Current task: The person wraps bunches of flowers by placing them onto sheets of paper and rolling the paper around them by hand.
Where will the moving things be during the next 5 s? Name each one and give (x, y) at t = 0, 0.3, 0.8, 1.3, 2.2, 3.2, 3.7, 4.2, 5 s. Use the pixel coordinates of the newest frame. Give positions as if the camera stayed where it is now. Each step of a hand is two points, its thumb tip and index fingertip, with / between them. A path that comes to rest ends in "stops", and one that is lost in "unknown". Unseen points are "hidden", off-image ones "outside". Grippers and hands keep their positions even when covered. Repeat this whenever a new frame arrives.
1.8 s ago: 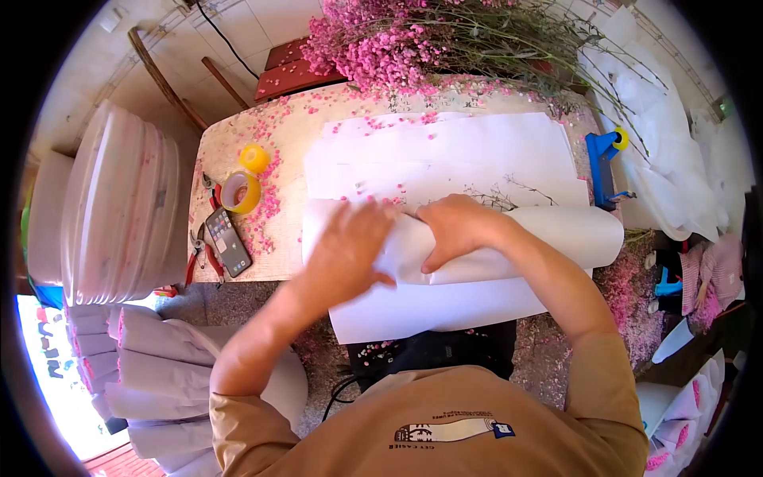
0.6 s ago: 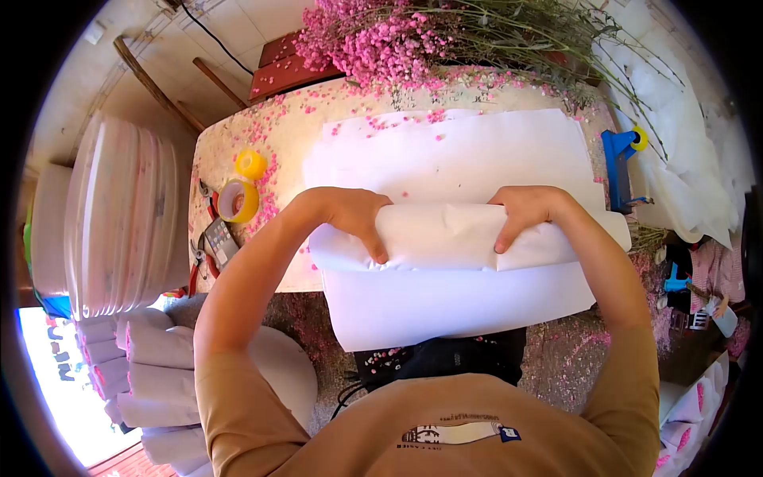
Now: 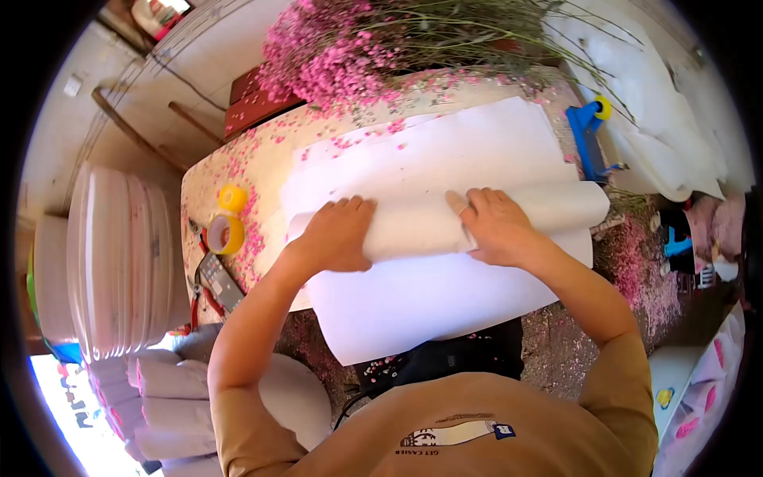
pink flower bouquet in white paper: (444, 224) (465, 241) (471, 237) (480, 244) (442, 272) (467, 266) (458, 266) (447, 262) (447, 253)
left hand: (364, 264)/(371, 205) (365, 271)/(379, 227) (364, 268)/(374, 225) (377, 284)/(379, 231) (423, 307)/(413, 252) (423, 306)/(412, 258) (428, 307)/(405, 258) (432, 302)/(401, 262) (426, 299)/(392, 260)
right hand: (474, 254)/(456, 201) (487, 270)/(460, 225) (482, 265)/(455, 209) (485, 274)/(458, 210) (502, 297)/(480, 264) (549, 290)/(558, 257) (552, 261)/(550, 229) (556, 263)/(557, 227) (574, 240)/(573, 216)

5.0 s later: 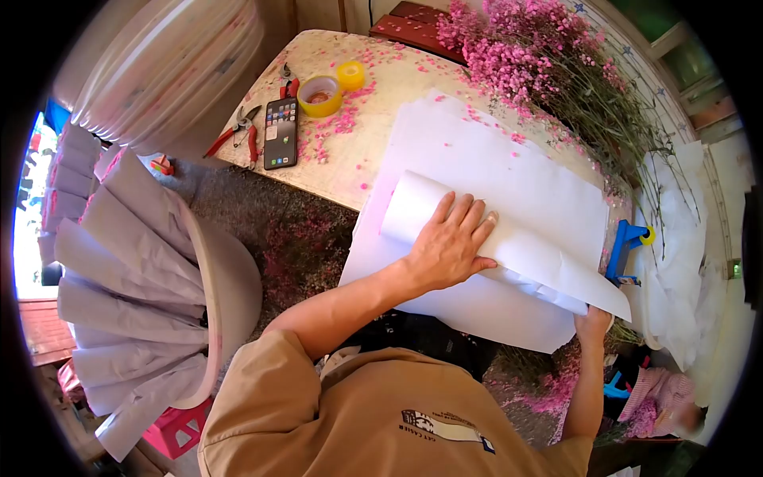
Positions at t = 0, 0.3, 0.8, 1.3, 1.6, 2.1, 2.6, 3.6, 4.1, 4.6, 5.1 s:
pink flower bouquet in white paper: (504, 247) (503, 248) (523, 257) (546, 267) (557, 266) (556, 267) (531, 261) (559, 267) (545, 263) (522, 260) (518, 255)
left hand: (494, 263)/(494, 214) (497, 264)/(496, 215) (489, 274)/(496, 217) (486, 277)/(515, 221) (485, 280)/(515, 220) (483, 277)/(513, 223) (478, 272)/(505, 217) (511, 236)/(509, 211) (473, 220)/(475, 191) (399, 203)/(397, 210) (396, 207)/(384, 188)
right hand: (580, 306)/(592, 287) (576, 307)/(588, 289) (590, 323)/(602, 308) (624, 288)/(627, 277) (649, 269)/(643, 277) (628, 292)/(623, 296) (567, 279)/(559, 292) (645, 264)/(640, 271) (627, 291)/(624, 302) (443, 225)/(441, 244) (501, 237)/(524, 211)

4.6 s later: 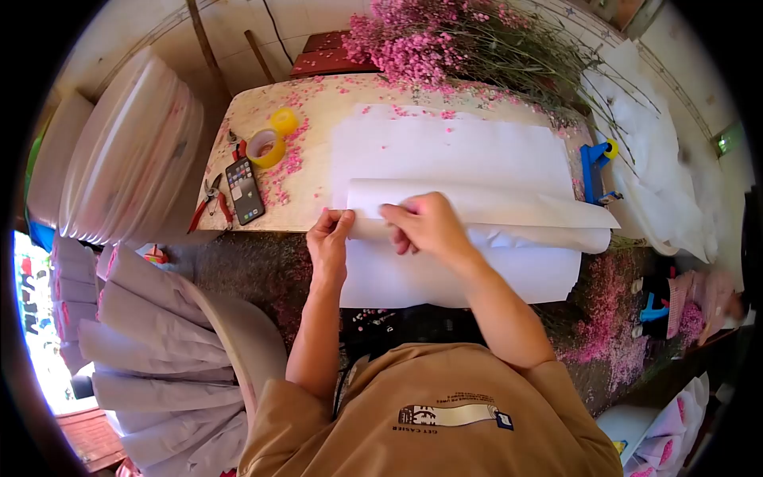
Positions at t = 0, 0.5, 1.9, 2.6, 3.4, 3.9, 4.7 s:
pink flower bouquet in white paper: (475, 217) (471, 214) (496, 202) (504, 186) (513, 204) (542, 193) (559, 197)
left hand: (351, 211)/(353, 218) (350, 216)/(335, 204) (509, 199)/(523, 186) (539, 200)/(559, 185) (565, 244)/(567, 220) (585, 223)/(588, 213) (599, 230)/(600, 223)
right hand: (385, 213)/(392, 230) (445, 205)/(461, 174) (553, 230)/(556, 221) (565, 214)/(565, 193) (578, 247)/(582, 228) (632, 184)/(630, 188) (610, 245)/(605, 247)

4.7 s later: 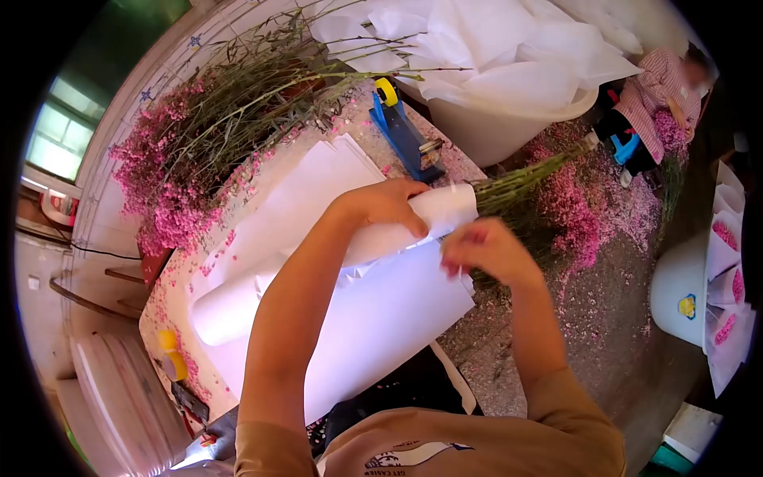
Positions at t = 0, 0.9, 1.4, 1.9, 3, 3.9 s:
pink flower bouquet in white paper: (337, 258) (316, 319) (276, 337) (297, 385) (201, 434) hidden
left hand: (423, 239)/(437, 206) (434, 286)/(440, 241) (303, 376)/(300, 360) (287, 425)/(281, 371) (291, 472)/(245, 423) unknown
right hand: (448, 251)/(447, 254) (460, 280)/(447, 238) (327, 356)/(303, 293) (360, 411)/(324, 355) outside/(149, 408) (263, 346)/(249, 327)

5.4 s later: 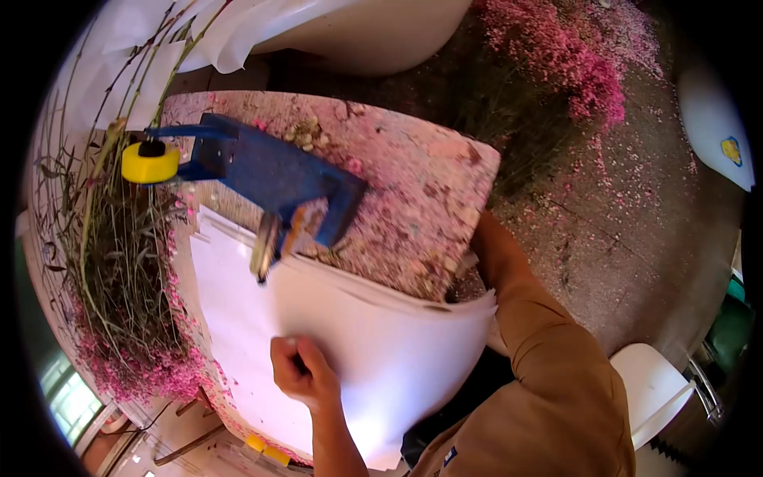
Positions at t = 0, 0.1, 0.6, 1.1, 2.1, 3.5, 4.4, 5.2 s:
bunch of pink flowers with green stems: hidden hidden (539, 98) hidden (301, 422) outside outside outside
left hand: (299, 338)/(304, 352) (300, 339)/(304, 353) (301, 337)/(306, 356) (357, 413)/(355, 412) (409, 451)/(395, 449) outside/(355, 476) outside outside
right hand: (439, 187)/(441, 193) (439, 185)/(442, 191) (493, 151)/(482, 147) unknown

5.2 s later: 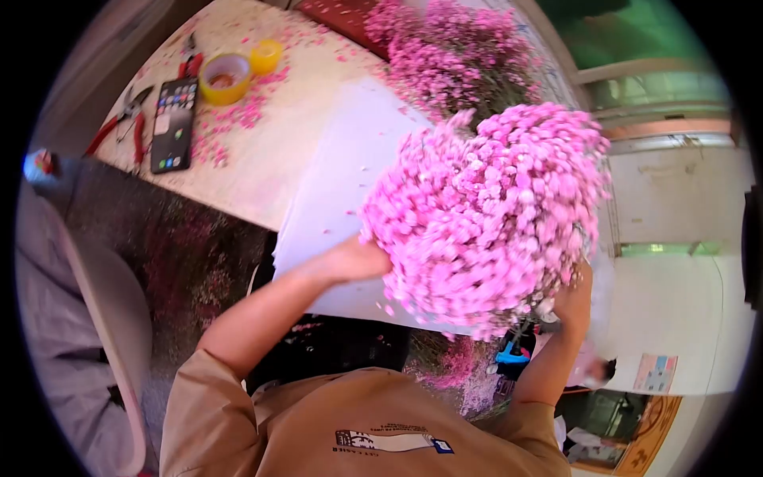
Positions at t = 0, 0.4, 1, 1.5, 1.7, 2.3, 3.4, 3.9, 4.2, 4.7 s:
bunch of pink flowers with green stems: (489, 227) (408, 219) (489, 263) (518, 290) (508, 285) (510, 285) (510, 284) (522, 293) (538, 299) (547, 300)
left hand: (408, 268)/(421, 250) (262, 212)/(274, 186) (413, 302)/(441, 292) (494, 297)/(503, 297) (488, 290)/(494, 287) (494, 285)/(498, 282) (521, 297)/(520, 293) (538, 310)/(540, 302) (557, 320)/(563, 313) (561, 317)/(559, 314)
right hand: (529, 275)/(543, 240) (400, 286)/(434, 230) (495, 317)/(507, 306) (495, 327)/(493, 321) (525, 324)/(531, 318) (512, 314)/(519, 311) (528, 318)/(524, 315) (551, 316)/(550, 310) (563, 319)/(563, 315) (571, 326)/(576, 320)

